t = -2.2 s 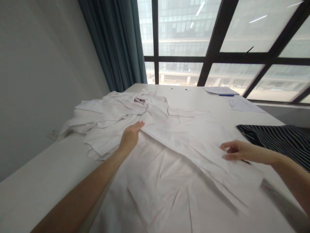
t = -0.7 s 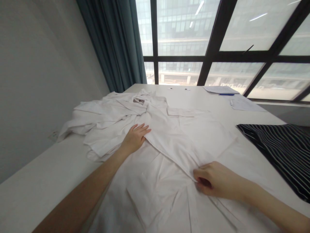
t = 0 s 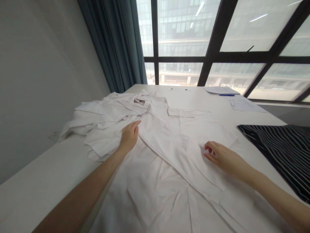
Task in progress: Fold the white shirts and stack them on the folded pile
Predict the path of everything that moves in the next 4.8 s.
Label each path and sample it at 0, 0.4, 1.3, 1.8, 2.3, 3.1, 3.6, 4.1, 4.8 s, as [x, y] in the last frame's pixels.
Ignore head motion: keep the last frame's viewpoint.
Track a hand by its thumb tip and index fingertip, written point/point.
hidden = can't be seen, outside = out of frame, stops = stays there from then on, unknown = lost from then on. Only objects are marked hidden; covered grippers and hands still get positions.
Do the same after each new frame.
white long-sleeved shirt: [183, 159] [182, 159] [182, 158] [179, 155] [178, 153] [180, 154] [179, 155] [181, 156] [182, 158]
left hand: [137, 127]/[142, 122] [138, 127]/[142, 123] [140, 128]/[143, 122] [152, 114]/[153, 107] [150, 107]/[152, 105] [142, 118]/[147, 114] [159, 125]/[157, 117] [154, 122]/[153, 115] [164, 135]/[164, 127]
right hand: [204, 153]/[206, 154] [212, 164]/[211, 158] [201, 164]/[195, 161] [191, 178]/[179, 170] [191, 178]/[179, 168] [191, 178]/[179, 169] [190, 181]/[177, 167] [192, 163]/[185, 150] [188, 176]/[177, 163]

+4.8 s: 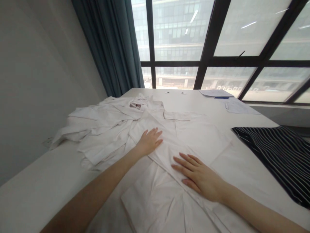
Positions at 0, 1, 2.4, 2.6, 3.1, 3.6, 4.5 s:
left hand: [160, 139]/[160, 131] [174, 168]/[183, 167] [172, 159]/[176, 158] [174, 166]/[182, 162] [174, 168]/[184, 164] [171, 160]/[176, 149] [153, 141]/[154, 131]
right hand: [183, 182]/[172, 168] [192, 167]/[191, 170] [192, 177]/[185, 155] [193, 167]/[185, 156] [192, 177]/[183, 156] [193, 165]/[186, 150] [192, 177]/[182, 159]

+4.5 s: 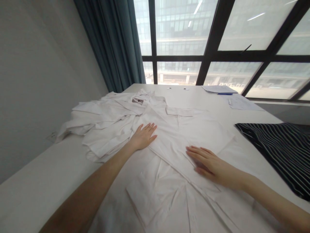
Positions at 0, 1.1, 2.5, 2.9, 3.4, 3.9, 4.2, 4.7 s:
left hand: [156, 135]/[157, 127] [146, 130]/[146, 122] [137, 128]/[141, 119] [136, 127]/[140, 119] [137, 126]/[144, 119] [135, 127]/[143, 122] [141, 124]/[146, 120] [154, 136]/[155, 127]
right hand: [196, 170]/[186, 154] [175, 166]/[164, 156] [208, 156]/[211, 156] [222, 171]/[230, 170] [232, 172]/[238, 170] [234, 175]/[236, 173] [232, 167]/[236, 169] [192, 172]/[182, 158]

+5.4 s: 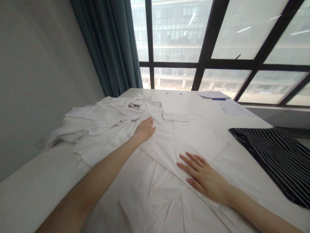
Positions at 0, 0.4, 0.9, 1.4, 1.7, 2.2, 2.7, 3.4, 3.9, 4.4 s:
left hand: [154, 128]/[152, 119] [154, 123]/[148, 116] [154, 120]/[148, 114] [165, 137]/[163, 128] [170, 152]/[170, 139] [169, 160]/[171, 145] [157, 149]/[157, 137] [180, 161]/[186, 151] [165, 145]/[168, 137] [154, 135]/[156, 128]

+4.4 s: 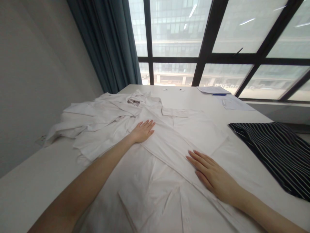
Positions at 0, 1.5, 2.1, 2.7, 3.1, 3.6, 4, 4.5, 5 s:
left hand: [153, 131]/[155, 123] [156, 137]/[159, 129] [152, 137]/[152, 129] [169, 161]/[183, 159] [168, 161]/[182, 158] [168, 160]/[180, 158] [169, 161]/[182, 158] [170, 160]/[181, 156] [169, 158]/[179, 155]
right hand: [197, 172]/[186, 158] [197, 172]/[187, 158] [198, 181]/[187, 174] [199, 171]/[197, 167] [200, 168]/[199, 169] [201, 167]/[201, 169] [200, 169]/[199, 171] [199, 169]/[196, 170] [199, 169]/[187, 162]

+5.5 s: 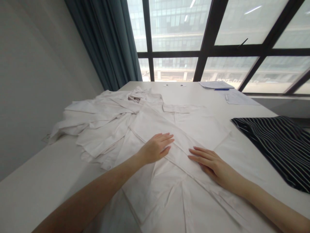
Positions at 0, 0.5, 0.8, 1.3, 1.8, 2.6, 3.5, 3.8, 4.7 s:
left hand: [169, 148]/[175, 143] [170, 147]/[175, 145] [171, 148]/[177, 141] [177, 159]/[184, 151] [172, 150]/[177, 144] [156, 138]/[155, 126] [165, 127]/[163, 118] [158, 120]/[153, 112] [153, 115]/[149, 109]
right hand: [201, 165]/[188, 158] [201, 165]/[188, 158] [200, 165]/[188, 157] [201, 166]/[188, 158] [201, 166]/[187, 158] [200, 167]/[192, 149] [186, 153]/[180, 141] stops

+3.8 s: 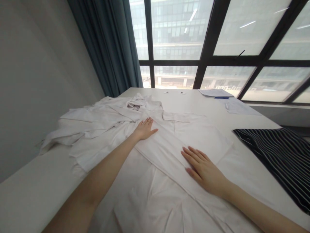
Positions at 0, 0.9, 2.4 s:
left hand: [157, 129]/[153, 120] [153, 124]/[149, 117] [161, 145]/[162, 134]
right hand: [187, 168]/[181, 153] [187, 168]/[181, 153] [201, 129]/[202, 124]

